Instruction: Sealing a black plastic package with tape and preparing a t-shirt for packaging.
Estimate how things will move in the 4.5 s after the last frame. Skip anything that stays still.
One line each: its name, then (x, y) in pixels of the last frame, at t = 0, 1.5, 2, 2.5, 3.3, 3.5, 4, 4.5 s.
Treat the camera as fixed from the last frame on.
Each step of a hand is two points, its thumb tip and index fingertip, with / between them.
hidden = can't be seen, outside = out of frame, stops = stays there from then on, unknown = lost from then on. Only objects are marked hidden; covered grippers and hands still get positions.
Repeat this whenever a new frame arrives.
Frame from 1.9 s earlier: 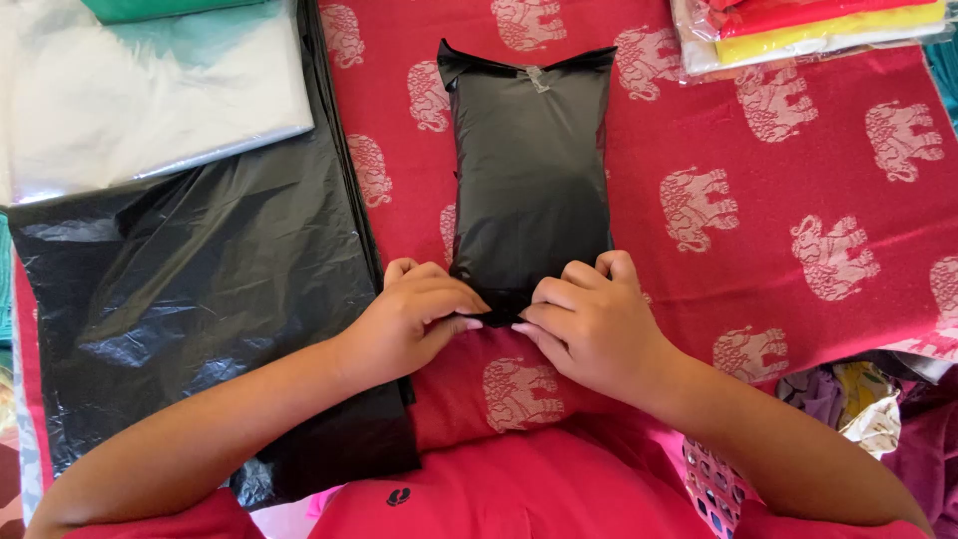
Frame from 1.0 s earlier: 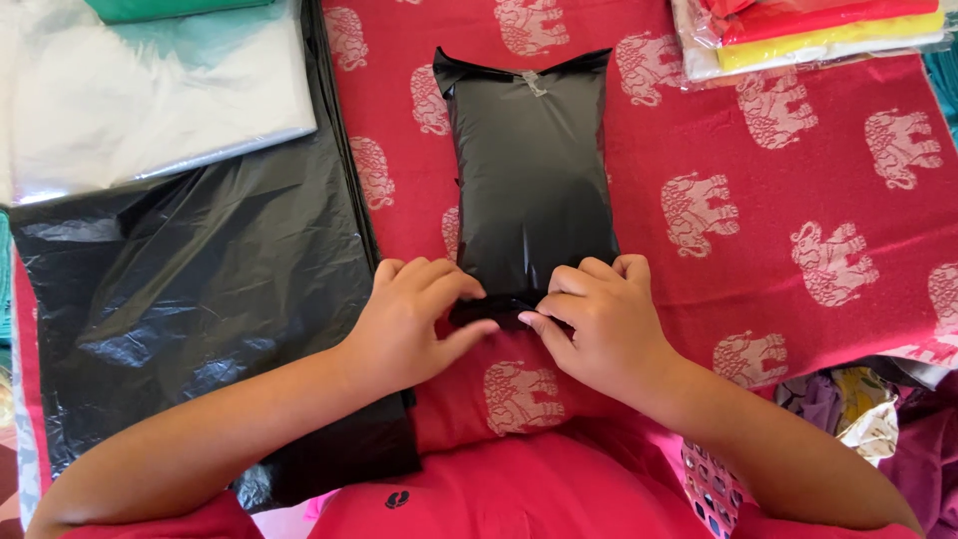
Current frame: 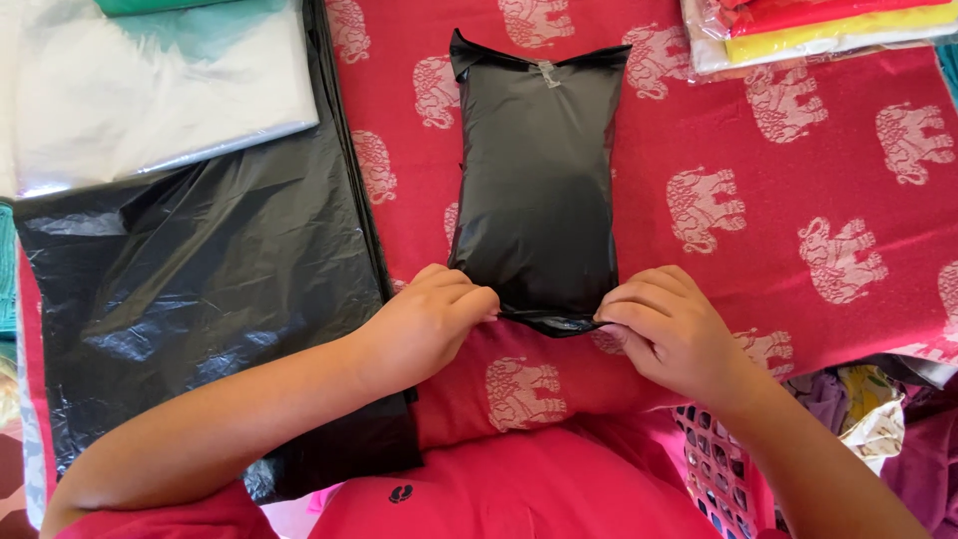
left hand: (489, 306)/(485, 315) (496, 308)/(492, 297) (480, 309)/(466, 302) (498, 346)/(487, 306) (497, 367)/(505, 317) (489, 353)/(503, 314) (485, 315)/(508, 309) (486, 318)/(496, 314)
right hand: (599, 318)/(598, 320) (601, 302)/(596, 311) (606, 296)/(600, 307) (607, 303)/(604, 311) (604, 306)/(600, 314) (604, 307)/(600, 315) (603, 310)/(601, 321) (514, 348)/(523, 307)

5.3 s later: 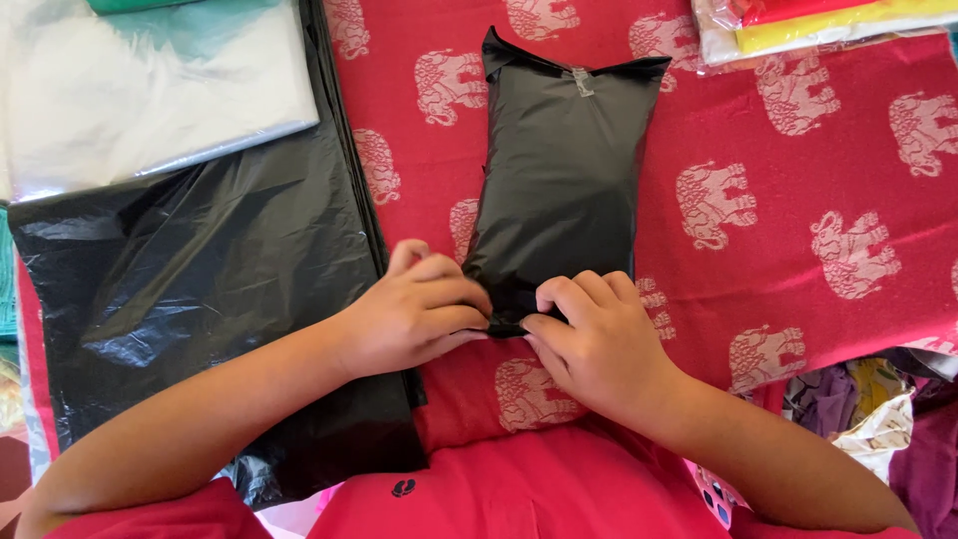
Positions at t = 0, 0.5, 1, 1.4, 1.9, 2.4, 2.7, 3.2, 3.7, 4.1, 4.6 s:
left hand: (489, 335)/(488, 324) (490, 321)/(486, 316) (479, 314)/(481, 307) (492, 334)/(490, 305) (481, 316)/(483, 312) (492, 322)/(483, 324) (491, 322)/(486, 328) (490, 325)/(490, 328) (493, 323)/(487, 334) (498, 339)/(484, 343) (498, 342)/(477, 352)
right hand: (528, 324)/(535, 326) (535, 310)/(532, 320) (548, 324)/(548, 319) (556, 311)/(554, 312) (605, 344)/(600, 318) (611, 339)/(613, 341) (608, 343)/(604, 337) (608, 339)/(602, 338) (607, 340)/(604, 340) (588, 353)/(585, 323) (557, 351)/(537, 329)

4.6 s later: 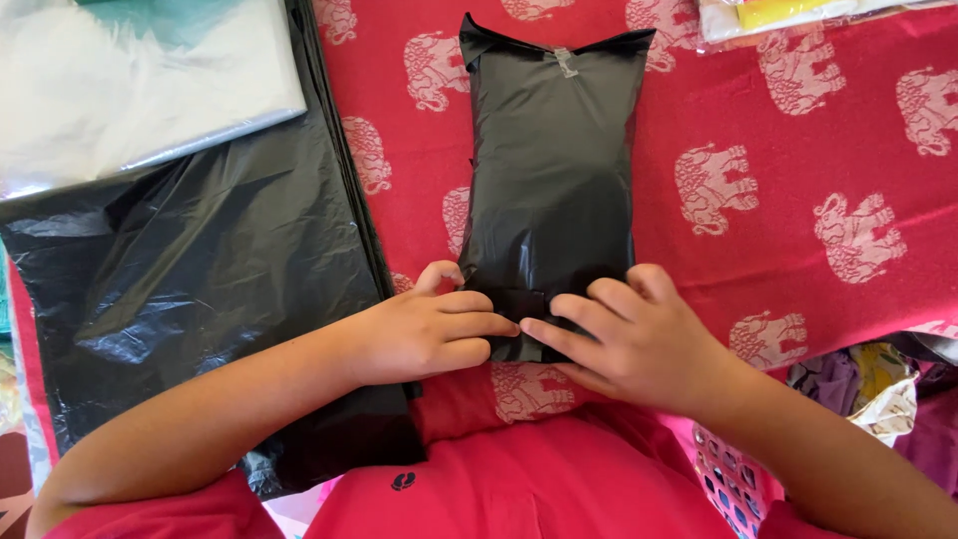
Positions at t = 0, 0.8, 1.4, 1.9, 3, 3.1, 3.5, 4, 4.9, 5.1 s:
black plastic package: (552, 187) (555, 177) (554, 177) (539, 191) (524, 212) (525, 212) (527, 207) (530, 146) (527, 124) (530, 120)
left hand: (495, 339)/(474, 349) (483, 310)/(484, 299) (488, 315)/(484, 303) (467, 318)/(465, 306) (465, 326)/(450, 307) (465, 325)/(448, 306) (462, 319)/(438, 300) (455, 240)/(455, 218) (499, 270)/(493, 214) (493, 267)/(486, 210)
right hand: (555, 347)/(534, 325) (557, 314)/(559, 318) (564, 326)/(569, 323) (598, 349)/(602, 338) (599, 324)/(611, 329) (599, 325)/(610, 328) (595, 316)/(607, 325) (591, 262)/(601, 269) (614, 224)/(619, 235) (615, 223)/(621, 234)

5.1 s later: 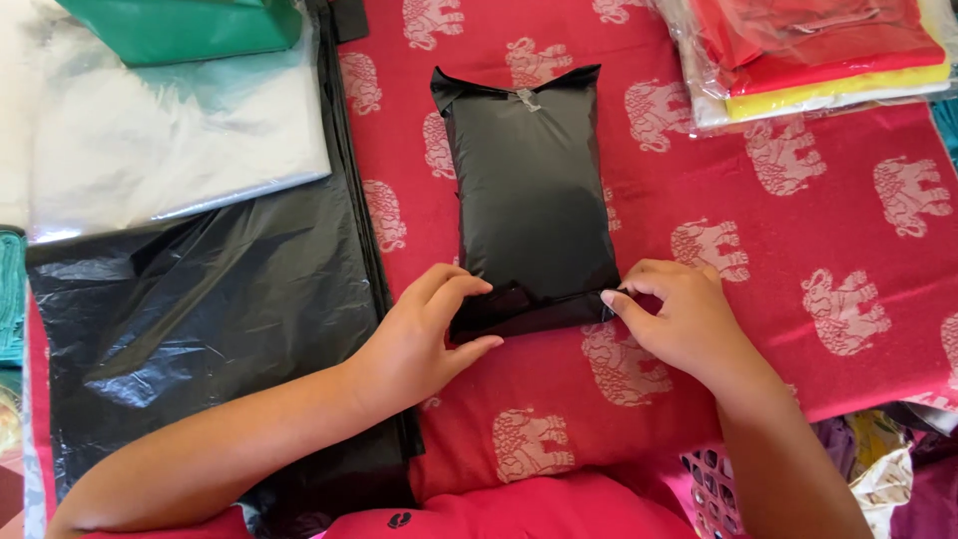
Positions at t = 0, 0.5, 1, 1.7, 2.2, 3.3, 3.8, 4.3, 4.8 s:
left hand: (495, 342)/(489, 287) (509, 340)/(511, 306) (506, 324)/(523, 301) (497, 336)/(487, 328) (499, 337)/(504, 318) (497, 341)/(511, 327) (488, 341)/(446, 333) (475, 308)/(443, 325) (473, 307)/(444, 327)
right hand: (612, 298)/(619, 308) (610, 301)/(622, 310) (609, 299)/(621, 310) (607, 300)/(622, 316) (607, 305)/(621, 315) (527, 331)/(532, 325) (530, 329)/(535, 323) (534, 322)/(554, 318) (566, 331)/(574, 326)

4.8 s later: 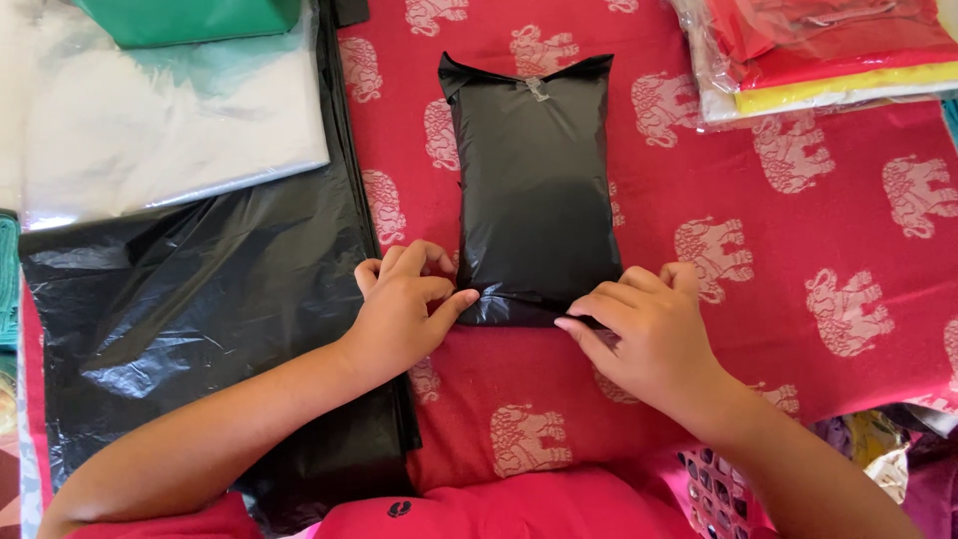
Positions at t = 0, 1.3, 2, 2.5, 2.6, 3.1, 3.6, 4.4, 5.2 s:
black plastic package: (534, 195) (542, 194) (546, 199) (544, 198) (546, 198) (553, 196) (553, 196) (554, 198) (600, 154)
green tape dispenser: (195, 18) (195, 18) (195, 18) (195, 18) (195, 18) (195, 18) (195, 18) (195, 18) outside
left hand: (474, 295)/(443, 316) (523, 317)/(542, 304) (520, 315)/(537, 285) (525, 327)/(509, 305) (531, 329)/(521, 297) (529, 322)/(515, 314) (534, 315)/(526, 308) (528, 329)/(516, 319) (541, 314)/(549, 283)
right hand: (567, 320)/(575, 315) (582, 303)/(591, 306) (595, 315)/(605, 307) (588, 306)/(600, 310) (587, 308)/(599, 311) (589, 306)/(604, 311) (590, 308)/(603, 313) (601, 328)/(608, 317) outside

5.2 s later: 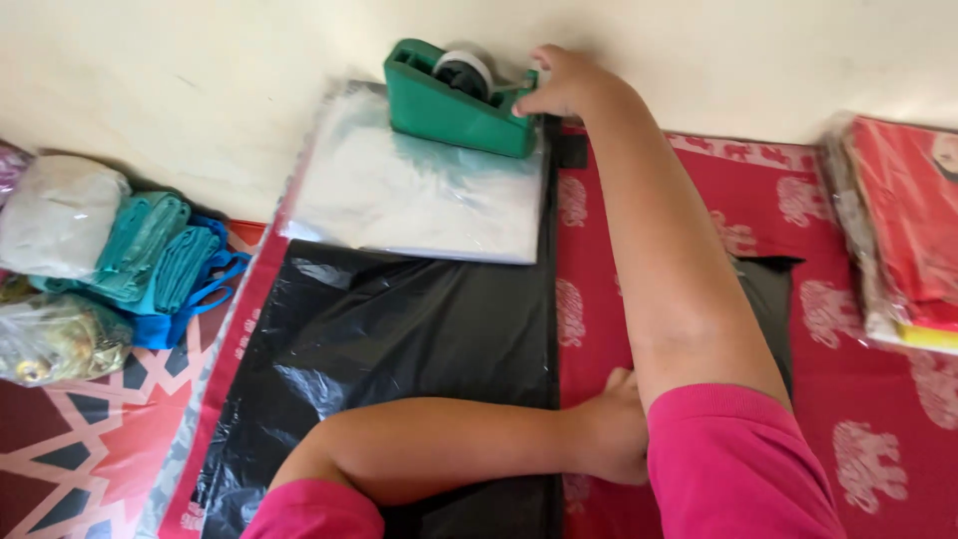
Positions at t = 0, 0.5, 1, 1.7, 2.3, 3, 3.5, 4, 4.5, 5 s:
black plastic package: (766, 337) (760, 320) (709, 351) (687, 357) (681, 353) (702, 351) (705, 353) (724, 336) stops
green tape dispenser: (461, 105) (452, 85) (444, 110) (453, 129) stops
left hand: (663, 457)/(680, 430) (662, 454)/(677, 439) (673, 461)/(673, 450) (677, 461)/(675, 446) stops
right hand: (524, 116)/(536, 56) (503, 90)/(518, 38) (486, 121)/(512, 85) (496, 79)/(503, 125) (498, 110)/(504, 131) (518, 128)/(536, 151) (521, 137)/(536, 160) (514, 140)/(518, 160) (520, 146)/(531, 175) (515, 148)/(527, 172)

